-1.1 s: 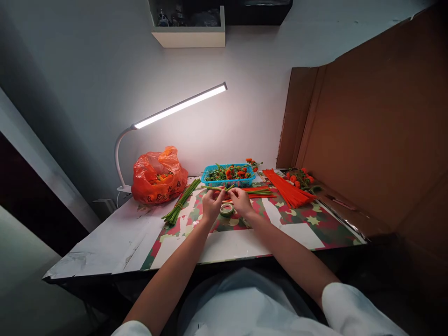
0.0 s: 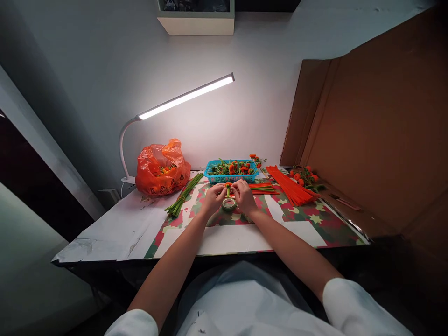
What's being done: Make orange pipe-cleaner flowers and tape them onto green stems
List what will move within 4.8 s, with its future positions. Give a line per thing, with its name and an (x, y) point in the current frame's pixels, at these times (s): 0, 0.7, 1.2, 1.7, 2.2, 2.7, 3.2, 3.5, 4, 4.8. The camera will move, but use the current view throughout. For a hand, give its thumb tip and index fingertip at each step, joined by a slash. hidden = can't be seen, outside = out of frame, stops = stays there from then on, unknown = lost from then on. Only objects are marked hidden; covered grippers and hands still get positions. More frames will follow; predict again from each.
left hand: (230, 188)/(230, 193) (228, 187)/(230, 192) (227, 187)/(228, 193) (227, 187)/(228, 193) (234, 192)/(228, 197) (231, 198)/(228, 202) (233, 188)/(229, 182) (229, 186)/(229, 183) (230, 188)/(226, 184) (230, 187)/(228, 187)
right hand: (232, 186)/(231, 191) (230, 189)/(226, 188) (231, 186)/(230, 189) (232, 184)/(233, 187) (232, 187)/(228, 188) (233, 192)/(234, 196) (238, 182)/(239, 187) (235, 184)/(234, 188) (234, 184)/(234, 187) (234, 186)/(234, 191)

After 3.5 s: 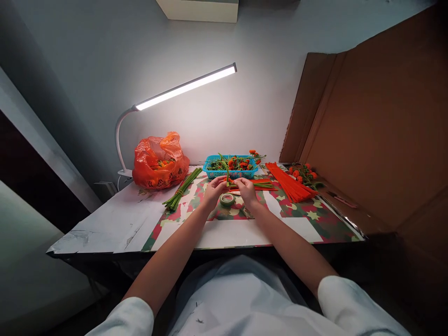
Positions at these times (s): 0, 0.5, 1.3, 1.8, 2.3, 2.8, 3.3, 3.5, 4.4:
right hand: (233, 179)/(233, 183) (233, 179)/(232, 182) (232, 181)/(233, 186) (230, 185)/(227, 185) (231, 185)/(226, 185) (231, 185)/(229, 185) (230, 187)/(229, 188) (225, 182)/(234, 186) (226, 180)/(227, 185)

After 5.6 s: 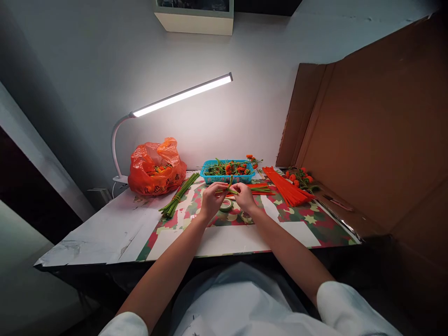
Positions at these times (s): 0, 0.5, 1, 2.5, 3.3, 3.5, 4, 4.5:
right hand: (228, 187)/(231, 192) (228, 184)/(228, 184) (229, 186)/(230, 187) (227, 186)/(226, 187) (230, 189)/(229, 191) (230, 188)/(229, 188) (229, 188)/(229, 187) (230, 185)/(235, 178)

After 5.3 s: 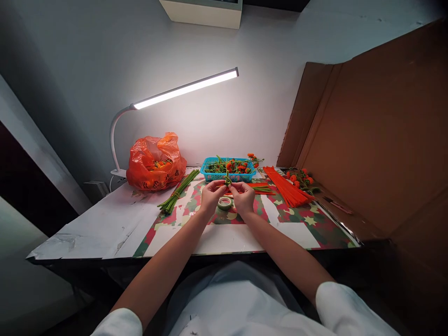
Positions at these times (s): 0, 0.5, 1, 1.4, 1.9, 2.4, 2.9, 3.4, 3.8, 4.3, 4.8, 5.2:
left hand: (228, 185)/(225, 182) (227, 184)/(226, 186) (226, 185)/(220, 189) (228, 185)/(223, 190) (227, 187)/(222, 192) (229, 191)/(229, 189) (230, 196)/(228, 195) (229, 194)/(226, 193) (230, 189)/(224, 193) (228, 189)/(229, 192) (227, 186)/(225, 190) (226, 185)/(226, 190)

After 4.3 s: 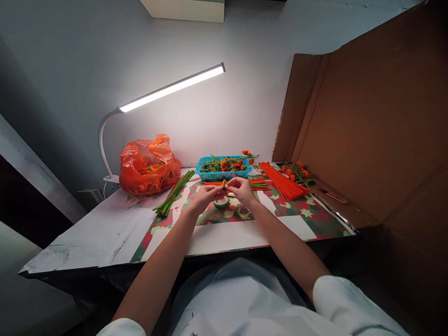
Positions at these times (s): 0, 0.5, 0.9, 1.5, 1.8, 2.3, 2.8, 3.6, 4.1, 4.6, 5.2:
right hand: (225, 186)/(228, 186) (224, 189)/(220, 189) (223, 186)/(222, 187) (222, 184)/(224, 185) (225, 182)/(225, 183) (220, 186)/(222, 189) (220, 186)/(220, 187) (220, 184)/(223, 188) (225, 181)/(225, 179) (227, 186)/(227, 189) (222, 191)/(221, 194)

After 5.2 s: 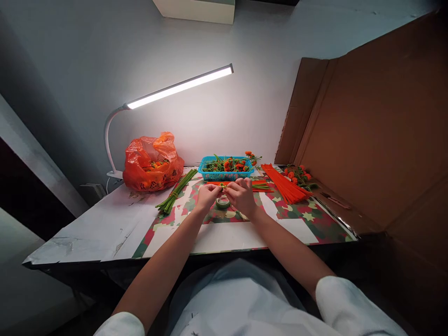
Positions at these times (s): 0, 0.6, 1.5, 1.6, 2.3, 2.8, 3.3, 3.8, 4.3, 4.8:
right hand: (225, 191)/(223, 194) (223, 189)/(225, 194) (225, 187)/(226, 188) (226, 185)/(227, 188) (227, 190)/(227, 188) (226, 192)/(228, 195) (223, 190)/(223, 184) (227, 186)/(225, 185) (224, 183)/(226, 191) (224, 185)/(226, 189)

